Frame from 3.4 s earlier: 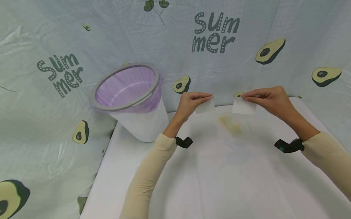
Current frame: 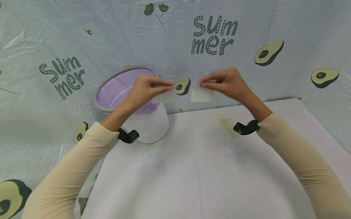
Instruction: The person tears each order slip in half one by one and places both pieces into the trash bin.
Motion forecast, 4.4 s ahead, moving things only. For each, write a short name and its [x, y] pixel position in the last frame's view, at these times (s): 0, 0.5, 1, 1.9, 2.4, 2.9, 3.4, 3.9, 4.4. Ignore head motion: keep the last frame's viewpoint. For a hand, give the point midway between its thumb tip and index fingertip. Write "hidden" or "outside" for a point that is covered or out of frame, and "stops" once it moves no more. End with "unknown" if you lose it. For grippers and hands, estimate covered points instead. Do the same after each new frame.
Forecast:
white paper slip half: [163, 95] [158, 94] [157, 92] [153, 89] [151, 89] [147, 88] [138, 85] [126, 78] [115, 74]
white paper slip half: [202, 93] [199, 91] [196, 88] [190, 88] [183, 87] [175, 85] [166, 80] [156, 73] [142, 68]
left hand: [170, 87] [165, 85] [163, 84] [159, 80] [158, 78] [153, 77] [145, 74] [132, 67] [120, 61]
right hand: [199, 85] [194, 83] [192, 80] [185, 79] [178, 78] [170, 77] [160, 72] [148, 64] [132, 60]

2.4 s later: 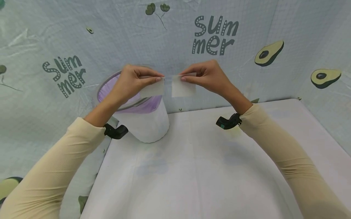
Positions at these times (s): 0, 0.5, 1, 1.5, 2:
white paper slip half: [152, 88] [148, 87] [139, 84] [128, 77] [116, 73]
white paper slip half: [184, 86] [176, 84] [167, 80] [157, 73] [143, 67]
left hand: [159, 77] [154, 76] [147, 73] [133, 66] [121, 60]
right hand: [179, 78] [170, 76] [161, 71] [149, 63] [133, 59]

